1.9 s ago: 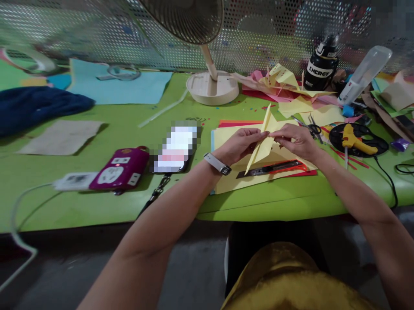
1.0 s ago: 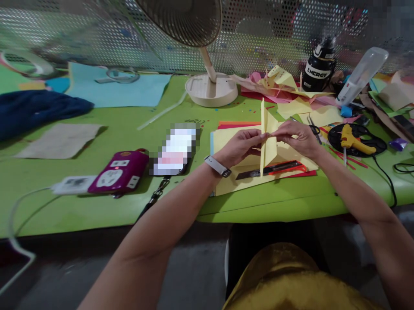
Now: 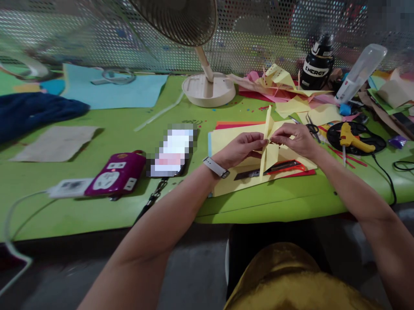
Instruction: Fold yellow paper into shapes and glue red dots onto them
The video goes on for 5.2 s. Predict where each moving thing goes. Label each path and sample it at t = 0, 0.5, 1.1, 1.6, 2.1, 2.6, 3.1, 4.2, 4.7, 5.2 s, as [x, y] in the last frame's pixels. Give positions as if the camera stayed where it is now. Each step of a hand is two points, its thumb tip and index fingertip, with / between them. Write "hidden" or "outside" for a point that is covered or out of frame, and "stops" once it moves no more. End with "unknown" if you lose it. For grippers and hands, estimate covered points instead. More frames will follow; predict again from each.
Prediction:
folded yellow paper shape: [268, 144] [269, 141] [269, 141] [266, 141] [270, 135] [270, 134] [268, 133] [270, 138] stops
left hand: [271, 142]/[262, 147] [272, 143]/[271, 143] [270, 144]/[269, 142] [270, 147]/[266, 141] [272, 148]/[264, 127] [269, 146]/[265, 129] [267, 138]/[262, 123] [275, 141]/[262, 127] [273, 139]/[259, 127] [273, 139]/[258, 127]
right hand: [269, 139]/[271, 142] [269, 132]/[273, 135] [267, 132]/[272, 136] [268, 136]/[270, 139] [271, 130]/[273, 135] [274, 126]/[277, 131] [271, 135]/[272, 137] [269, 132]/[274, 122] [272, 131]/[272, 121] [273, 132]/[271, 121]

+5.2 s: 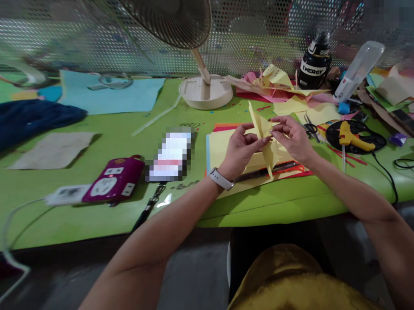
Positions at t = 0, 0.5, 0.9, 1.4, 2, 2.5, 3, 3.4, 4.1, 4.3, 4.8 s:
left hand: [271, 140]/[256, 128] [271, 139]/[257, 128] [272, 141]/[258, 129] [273, 142]/[262, 129] [274, 143]/[262, 133] [275, 145]/[264, 132] [274, 144]/[264, 132] [274, 141]/[267, 148] [274, 144]/[269, 149] [273, 143]/[268, 149] [269, 138]/[263, 144]
right hand: [271, 133]/[269, 122] [268, 129]/[273, 125] [263, 134]/[273, 139] [264, 130]/[273, 140] [262, 135]/[274, 141] [263, 134]/[274, 142] [262, 133]/[274, 142] [267, 126]/[280, 135] [266, 129]/[279, 137] [268, 128]/[279, 136] [264, 136]/[275, 137]

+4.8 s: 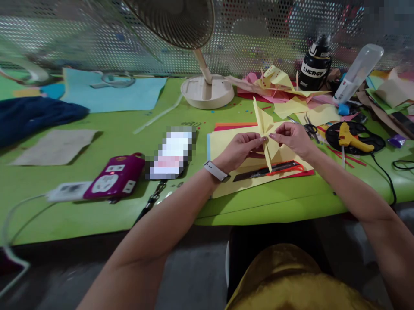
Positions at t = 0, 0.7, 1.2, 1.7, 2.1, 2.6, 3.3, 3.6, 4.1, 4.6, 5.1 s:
right hand: [264, 136]/[275, 137] [271, 138]/[265, 139] [273, 143]/[266, 142] [272, 146]/[266, 143] [272, 143]/[265, 142] [266, 137]/[278, 146] [267, 143]/[274, 149] [267, 144]/[274, 151] [269, 147]/[272, 154] [276, 146]/[274, 150] [269, 149]/[274, 150]

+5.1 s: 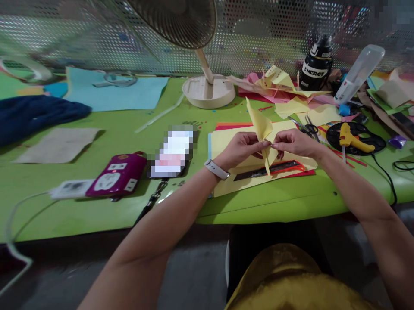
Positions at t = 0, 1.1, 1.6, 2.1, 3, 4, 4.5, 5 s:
folded yellow paper shape: [265, 139] [268, 146] [268, 141] [261, 133] [259, 128] [262, 130] stops
left hand: [272, 144]/[270, 145] [272, 150]/[271, 151] [271, 142]/[264, 149] [264, 133]/[258, 137] [266, 131]/[262, 136] [267, 131]/[266, 140] [271, 140]/[270, 139] [271, 140]/[272, 138]
right hand: [270, 149]/[274, 150] [263, 139]/[276, 145] [270, 130]/[275, 134] [270, 148]/[258, 149] [266, 140]/[268, 146] [267, 142]/[273, 147] stops

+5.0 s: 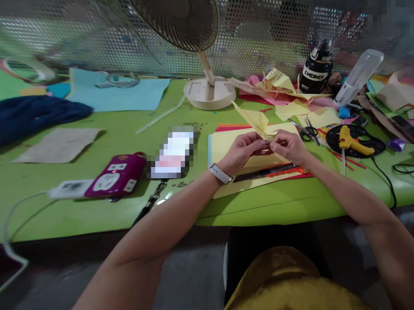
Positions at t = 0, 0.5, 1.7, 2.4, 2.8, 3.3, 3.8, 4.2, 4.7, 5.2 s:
folded yellow paper shape: [263, 133] [263, 133] [257, 128] [258, 128] [260, 129] [261, 125] [259, 126] [273, 127] [268, 135] [259, 134]
left hand: [270, 142]/[272, 140] [270, 141]/[271, 141] [267, 134]/[263, 137] [265, 134]/[261, 137] [268, 135]/[265, 136] [265, 130]/[261, 134] [271, 134]/[264, 143] [261, 128]/[259, 124] [257, 128]/[253, 115] [262, 127]/[264, 137]
right hand: [268, 145]/[275, 149] [268, 145]/[275, 149] [265, 137]/[266, 142] [265, 137]/[269, 143] [268, 132]/[270, 145] [273, 129]/[279, 141] [269, 135]/[275, 146] [287, 123]/[288, 141] [277, 139]/[286, 146] [263, 140]/[268, 144]

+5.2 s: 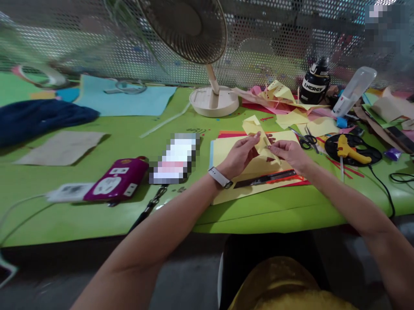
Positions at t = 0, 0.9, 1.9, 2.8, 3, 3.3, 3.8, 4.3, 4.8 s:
left hand: [264, 135]/[265, 144] [264, 136]/[261, 145] [269, 141]/[267, 147] stops
right hand: [264, 147]/[268, 151] [266, 157]/[258, 149] [265, 147]/[267, 152] [264, 150]/[268, 152] [266, 148]/[268, 151] [265, 148]/[269, 152] stops

